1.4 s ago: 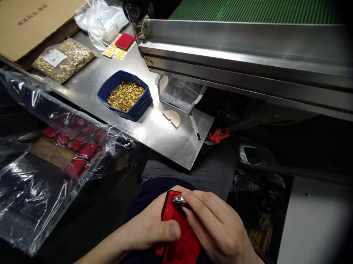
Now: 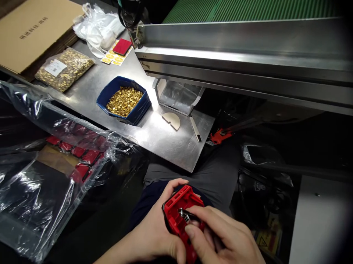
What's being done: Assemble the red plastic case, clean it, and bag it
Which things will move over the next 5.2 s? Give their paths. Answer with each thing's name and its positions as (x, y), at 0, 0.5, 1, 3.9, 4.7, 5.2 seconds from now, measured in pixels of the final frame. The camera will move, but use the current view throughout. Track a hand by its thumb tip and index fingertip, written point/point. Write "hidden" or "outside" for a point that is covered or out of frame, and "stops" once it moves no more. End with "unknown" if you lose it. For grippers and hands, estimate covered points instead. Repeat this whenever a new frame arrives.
red plastic case with black trim: (182, 216) (182, 213) (189, 220) (148, 257) (156, 222) (159, 207)
metal nail clipper: (186, 216) (178, 220) (233, 194) (168, 213) (179, 162) (178, 142)
left hand: outside/(184, 186) outside/(185, 187) outside/(188, 186) outside unknown
right hand: (193, 227)/(187, 212) (187, 229)/(177, 219) (236, 201)/(226, 191) (169, 219)/(167, 216) (182, 161)/(181, 162) (175, 144)/(180, 142)

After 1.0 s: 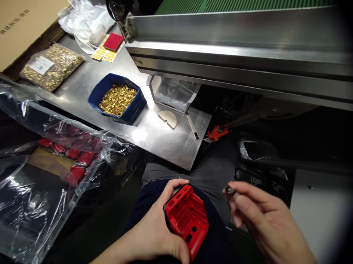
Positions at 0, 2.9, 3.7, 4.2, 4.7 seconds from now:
red plastic case with black trim: (186, 220) (145, 260) (152, 224) (155, 208) (162, 181)
metal nail clipper: (230, 191) (164, 216) (176, 161) (175, 140) (177, 140)
left hand: outside/(185, 185) outside unknown
right hand: (232, 199)/(223, 189) (164, 222)/(162, 219) (178, 161)/(178, 161) (172, 143)/(177, 141) (174, 176)/(173, 170)

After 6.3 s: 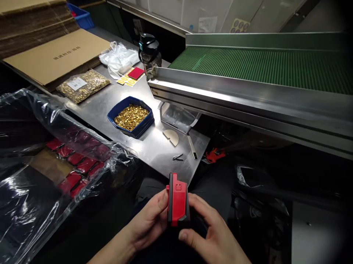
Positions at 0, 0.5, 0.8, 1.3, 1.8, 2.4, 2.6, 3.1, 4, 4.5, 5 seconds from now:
red plastic case with black trim: (178, 200) (179, 204) (181, 207) (180, 201) (188, 201) (187, 195) (185, 195) (187, 197) (159, 203) (149, 219) (156, 220)
beige half-round cleaning pad: (172, 136) (172, 136) (172, 136) (172, 136) (172, 136) (172, 136) (172, 136) (172, 136) (172, 136) (168, 136) (176, 229)
left hand: (170, 192)/(183, 191) (174, 197)/(182, 182) (177, 197)/(186, 185) (171, 192)/(183, 182) (176, 197)/(177, 174) (184, 218)/(181, 181) (184, 206)/(182, 184) (180, 191)/(184, 196) (153, 177)/(173, 180) (144, 185)/(160, 189) (156, 185)/(171, 193)
right hand: (180, 236)/(178, 199) (185, 219)/(183, 193) (191, 202)/(183, 188) (193, 229)/(186, 202) (195, 191)/(186, 193) (198, 197)/(186, 189) (190, 208)/(182, 197) (194, 192)/(186, 190) (181, 190)/(178, 203) (168, 138)/(173, 135) (178, 244)/(173, 236)

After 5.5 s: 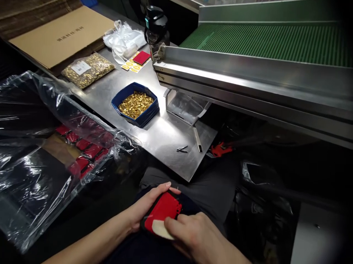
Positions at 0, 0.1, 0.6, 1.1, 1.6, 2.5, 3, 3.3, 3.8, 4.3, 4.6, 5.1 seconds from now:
beige half-round cleaning pad: (164, 230) (176, 231) (173, 219) (162, 225) (178, 225) (172, 227) (179, 220) (180, 227) (175, 216) (163, 226) (162, 230) (165, 227)
left hand: (168, 183)/(179, 193) (170, 183)/(179, 194) (168, 182)/(176, 197) (168, 184)/(176, 196) (165, 183)/(175, 195) (168, 185)/(175, 193) (169, 185)/(175, 192) (170, 186)/(175, 192) (163, 185)/(172, 189) (164, 183)/(174, 190) stops
right hand: (177, 243)/(174, 238) (178, 241)/(174, 237) (178, 234)/(175, 230) (172, 238)/(171, 235) (176, 229)/(173, 228) (175, 227)/(174, 226) (176, 224)/(173, 221) (179, 225)/(176, 223) (174, 229)/(173, 227) (176, 235)/(177, 235) (174, 240)/(177, 237) (169, 233)/(171, 229)

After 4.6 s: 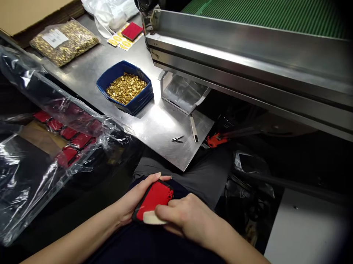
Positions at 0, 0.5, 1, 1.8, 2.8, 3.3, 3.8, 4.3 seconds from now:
red plastic case with black trim: (154, 202) (155, 204) (157, 205) (150, 206) (141, 186) (133, 181) (137, 187) (152, 186)
beige half-round cleaning pad: (155, 218) (158, 215) (153, 223) (171, 208) (172, 120) stops
orange air blow gun: (217, 140) (217, 140) (217, 140) (217, 140) (211, 140) (213, 161) (166, 199) (187, 177)
left hand: (159, 174)/(169, 180) (161, 174)/(170, 181) (160, 174)/(170, 182) (154, 174)/(166, 179) (126, 167)/(143, 164) (129, 165)/(137, 160) (135, 173)/(141, 167) (143, 205)/(161, 166)
right hand: (168, 227)/(170, 224) (162, 221)/(165, 217) (155, 233)/(158, 224) (170, 216)/(169, 215) (216, 136)/(213, 130) (221, 160)/(211, 157) (176, 208)/(180, 201) (196, 193)/(206, 190)

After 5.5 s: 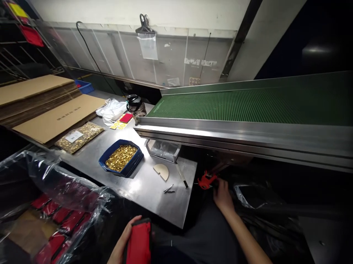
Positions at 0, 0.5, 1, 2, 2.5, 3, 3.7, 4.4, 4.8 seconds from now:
red plastic case with black trim: (140, 242) (152, 193) (152, 192) (152, 191) (152, 191) (152, 191) (148, 243) (147, 240) (156, 263)
small clear plastic bag: hidden hidden hidden (234, 235) (195, 219) (129, 243) (144, 236) (146, 237) (156, 258)
left hand: (130, 219)/(139, 214) (148, 178)/(151, 178) (136, 189)/(141, 182) (228, 236)/(223, 233) (180, 212)/(180, 216) (128, 247)/outside (134, 235)/(137, 240) (154, 262)/(165, 251) (151, 258)/(160, 224)
right hand: (217, 188)/(216, 179) (158, 157)/(157, 158) unknown

